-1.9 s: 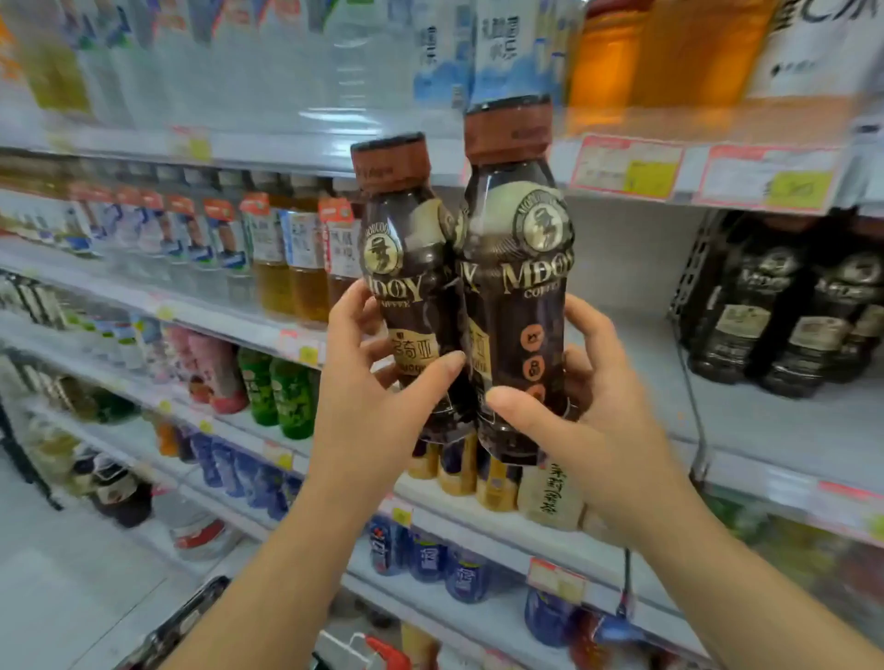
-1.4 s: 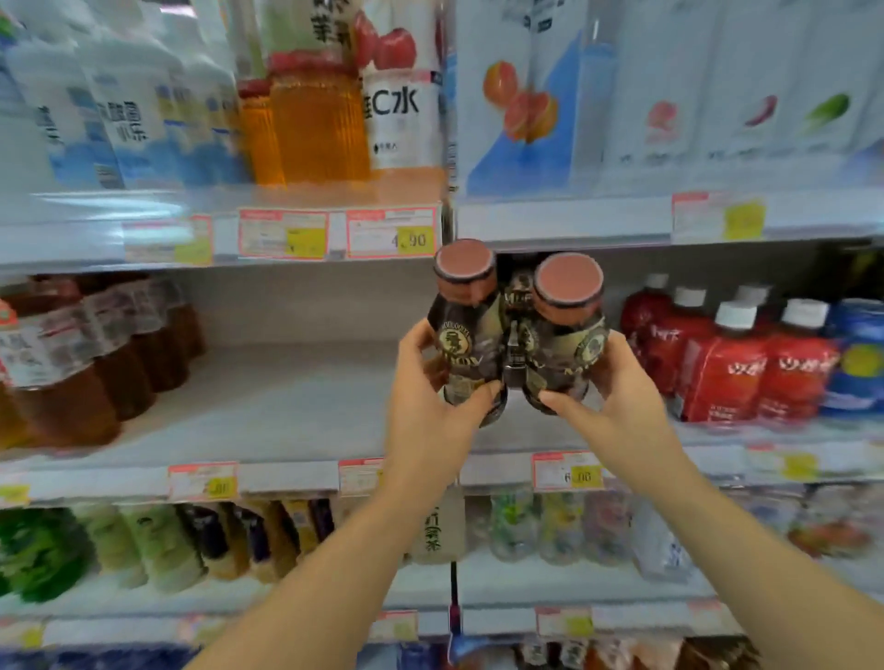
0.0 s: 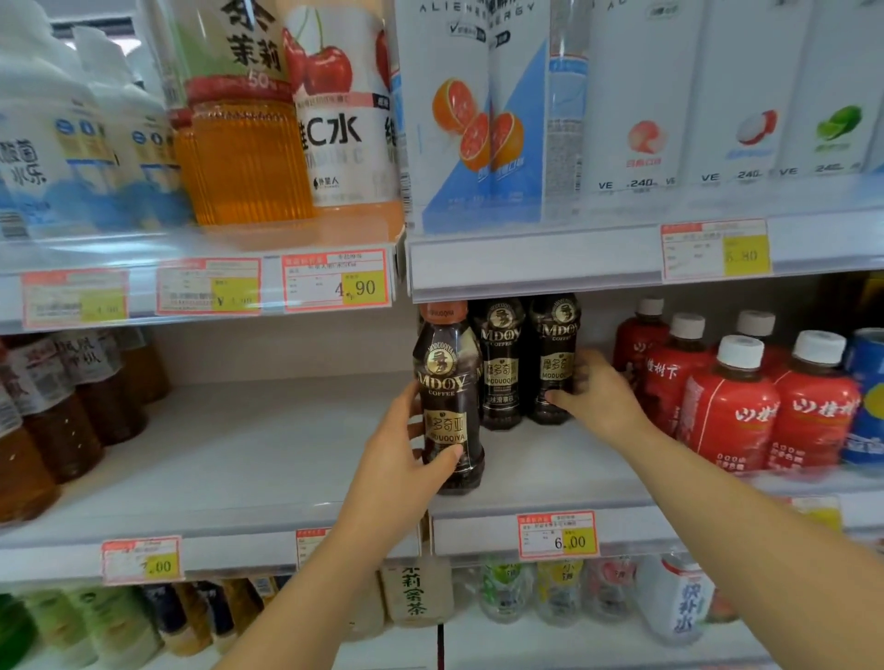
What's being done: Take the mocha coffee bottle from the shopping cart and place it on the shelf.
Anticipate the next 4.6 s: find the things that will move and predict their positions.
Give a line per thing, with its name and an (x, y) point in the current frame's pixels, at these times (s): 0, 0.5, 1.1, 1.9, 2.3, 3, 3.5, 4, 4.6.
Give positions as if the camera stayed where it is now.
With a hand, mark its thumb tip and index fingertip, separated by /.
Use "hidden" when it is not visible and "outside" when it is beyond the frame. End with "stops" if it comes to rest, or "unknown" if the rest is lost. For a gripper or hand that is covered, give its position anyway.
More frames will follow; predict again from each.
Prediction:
dark mocha coffee bottle with brown cap: (449, 394) (559, 381) (570, 362) stops
left hand: (463, 443)/(435, 380) (578, 424)/(532, 360) (573, 424)/(527, 354) outside outside outside outside outside outside
right hand: (546, 399)/(562, 364) (602, 497)/(596, 459) (596, 487)/(585, 459) outside outside outside outside outside outside

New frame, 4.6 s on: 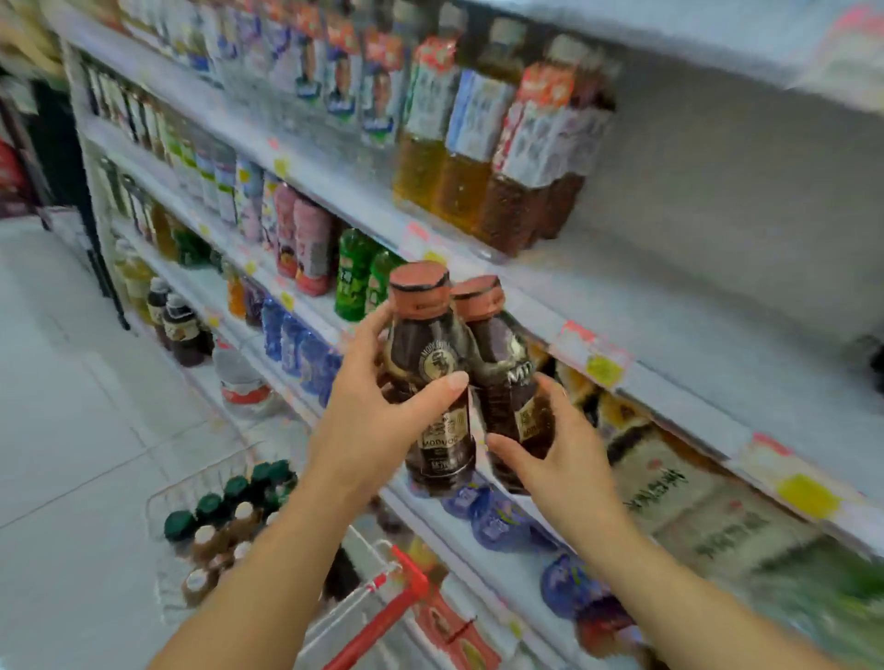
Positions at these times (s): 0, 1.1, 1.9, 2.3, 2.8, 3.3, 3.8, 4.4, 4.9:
dark mocha coffee bottle with brown cap: (431, 380) outside outside outside outside hidden hidden hidden hidden
dark mocha coffee bottle with brown cap: (506, 384) outside outside outside stops
dark mocha coffee bottle with brown cap: (183, 581) (183, 581) (183, 581) (183, 581) (183, 581) (183, 581) (183, 581) (231, 593) (287, 498)
left hand: (470, 376)/(418, 294) outside outside outside outside (504, 437)/(515, 421) (196, 624)/(200, 597) (184, 642)/(186, 608) (274, 507)/(270, 484)
right hand: (479, 433)/(509, 370) outside outside outside outside (549, 460)/(538, 459) (284, 563)/(282, 552) (230, 617)/(257, 579) (283, 523)/(307, 483)

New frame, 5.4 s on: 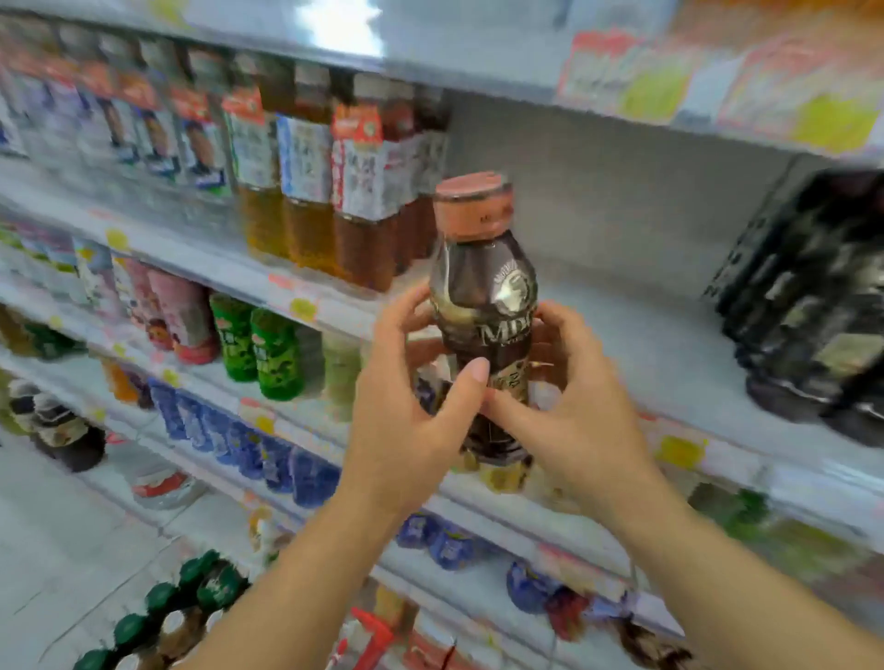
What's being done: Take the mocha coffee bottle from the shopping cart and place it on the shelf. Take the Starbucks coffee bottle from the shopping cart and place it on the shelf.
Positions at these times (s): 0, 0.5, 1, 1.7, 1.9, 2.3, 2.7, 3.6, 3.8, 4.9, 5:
dark mocha coffee bottle with brown cap: (485, 318) outside outside outside outside outside stops
Starbucks coffee bottle with green cap: (275, 612) (275, 612) (275, 612) (275, 612) (275, 612) (275, 612) (275, 612) (282, 643) (276, 634) (117, 656) (118, 659)
left hand: (484, 358)/(440, 280) outside outside (868, 429)/outside (864, 427)/outside (830, 424)/(865, 392) (400, 498)/(412, 481) outside outside (153, 667)/(111, 646) outside/(112, 650)
right hand: (457, 387)/(499, 310) outside outside outside outside outside (463, 511)/(453, 507) (254, 618)/(246, 585) (252, 630)/(254, 606) (206, 587)/(210, 543) (204, 591)/(208, 547)

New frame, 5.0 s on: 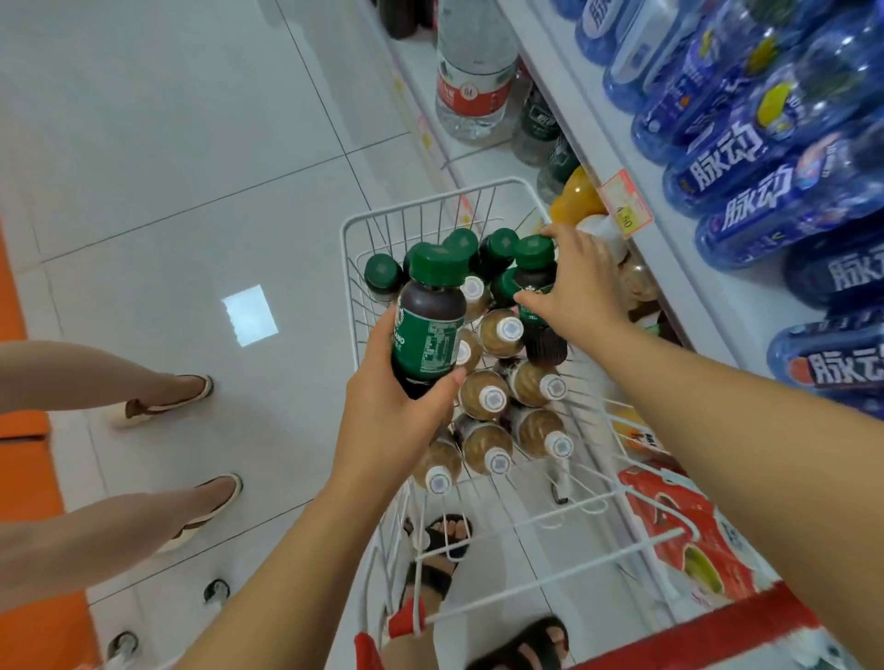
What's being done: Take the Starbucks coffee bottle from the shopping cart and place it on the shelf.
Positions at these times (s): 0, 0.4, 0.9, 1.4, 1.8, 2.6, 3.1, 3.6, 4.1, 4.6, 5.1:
Starbucks coffee bottle with green cap: (430, 323) (544, 322) hidden hidden hidden hidden hidden hidden hidden hidden hidden
Starbucks coffee bottle with green cap: (539, 300) (648, 325) hidden hidden hidden hidden hidden hidden hidden hidden hidden
left hand: (466, 373)/(423, 303) (589, 401)/(543, 292) unknown
right hand: (518, 288)/(546, 231) (631, 328)/(715, 239) unknown

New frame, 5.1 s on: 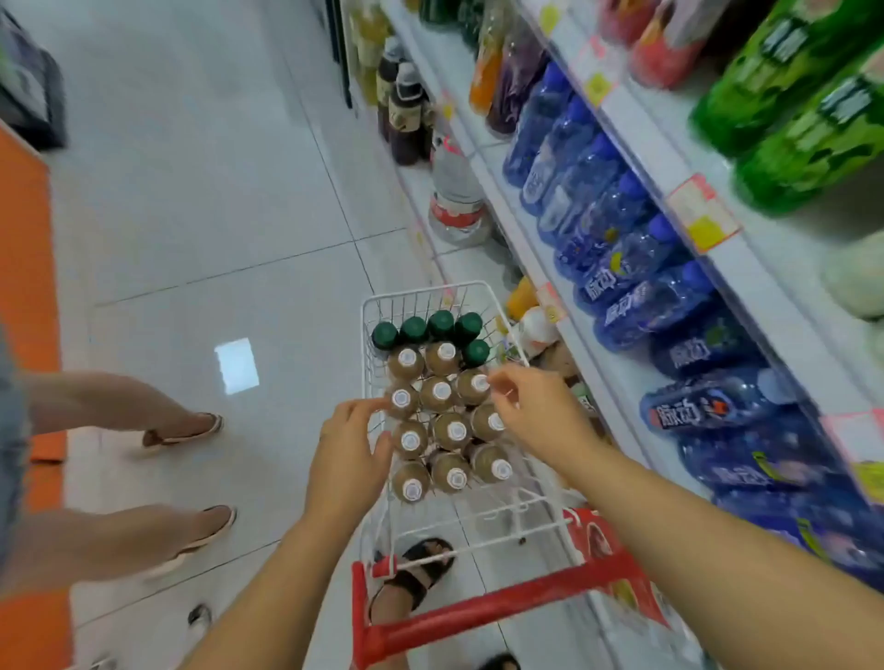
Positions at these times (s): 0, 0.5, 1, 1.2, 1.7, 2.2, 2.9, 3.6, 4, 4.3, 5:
Starbucks coffee bottle with green cap: (466, 330) (466, 330) (456, 319) (432, 307) (387, 332) (490, 286) hidden hidden hidden hidden hidden
Starbucks coffee bottle with green cap: (474, 355) (474, 355) (470, 353) (469, 352) (465, 350) (541, 319) hidden hidden hidden hidden hidden
left hand: (385, 427)/(388, 397) (380, 384)/(381, 370) (458, 365)/(443, 314) (452, 343)/(432, 297) (415, 362)/(387, 333) (526, 331)/(494, 297) unknown
right hand: (495, 387)/(484, 379) (469, 360)/(469, 335) (466, 303)/(467, 279) (453, 267)/(445, 246) (466, 360)/(472, 338) (531, 323)/(539, 295) unknown

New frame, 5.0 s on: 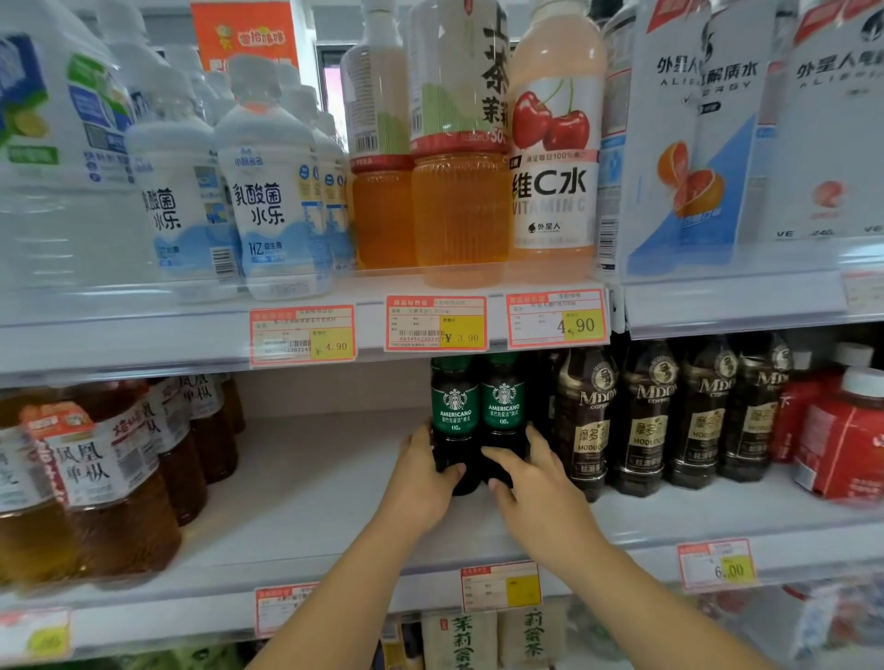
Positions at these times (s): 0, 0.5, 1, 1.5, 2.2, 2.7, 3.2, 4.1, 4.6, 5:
Starbucks coffee bottle with green cap: (456, 419) (437, 422) hidden hidden hidden hidden hidden hidden hidden hidden
Starbucks coffee bottle with green cap: (504, 414) (482, 420) hidden hidden hidden hidden hidden hidden hidden hidden
Starbucks coffee bottle with green cap: outside outside outside outside outside outside outside (529, 456) (513, 444) (514, 434)
Starbucks coffee bottle with green cap: outside outside outside outside outside outside outside (458, 466) (458, 452) (460, 447)
left hand: (460, 467)/(450, 422) (333, 527)/(344, 490) outside outside outside outside outside (492, 416)/(458, 378) (489, 442)/(437, 374) (480, 487)/(437, 416)
right hand: (491, 473)/(479, 433) (366, 562)/(356, 560) outside outside outside outside outside/(64, 634) (522, 429)/(517, 379) (496, 450)/(524, 361) (505, 481)/(540, 399)

